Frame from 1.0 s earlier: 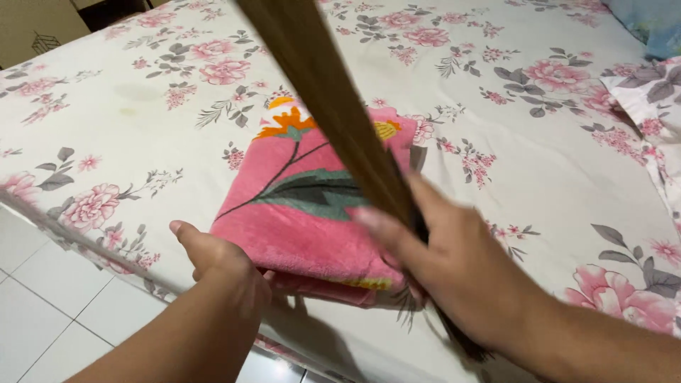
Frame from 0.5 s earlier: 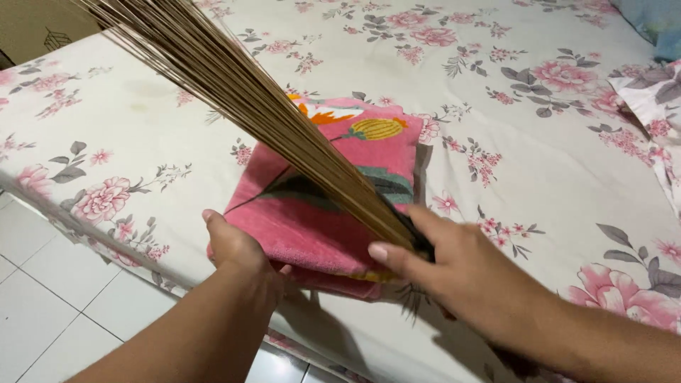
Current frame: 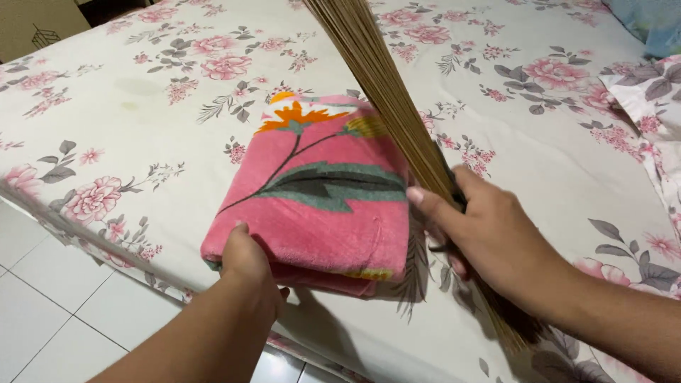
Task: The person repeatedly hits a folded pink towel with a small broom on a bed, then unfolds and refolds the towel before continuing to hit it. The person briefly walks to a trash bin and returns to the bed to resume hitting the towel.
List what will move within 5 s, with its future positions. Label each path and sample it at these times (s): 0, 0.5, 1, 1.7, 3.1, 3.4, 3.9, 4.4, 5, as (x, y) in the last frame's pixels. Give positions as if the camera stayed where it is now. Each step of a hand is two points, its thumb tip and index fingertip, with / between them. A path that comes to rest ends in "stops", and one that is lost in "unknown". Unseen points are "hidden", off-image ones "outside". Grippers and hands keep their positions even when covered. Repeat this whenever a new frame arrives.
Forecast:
folded pink floral towel: (316, 194) (319, 191) (321, 189) (367, 140) (468, 219) (504, 228) outside outside outside
small stick broom: (415, 149) (442, 158) (468, 169) (422, 85) stops
left hand: (271, 212)/(242, 228) (276, 227)/(250, 239) (284, 221)/(256, 237) (355, 163)/(349, 110) (414, 174)/(394, 211) (435, 173)/(442, 208) (595, 129)/(598, 159) outside outside
right hand: (416, 237)/(449, 227) (441, 218)/(477, 206) (462, 195)/(493, 183) (476, 79)/(431, 127) (529, 219)/(513, 221) (566, 196)/(551, 206) outside outside outside

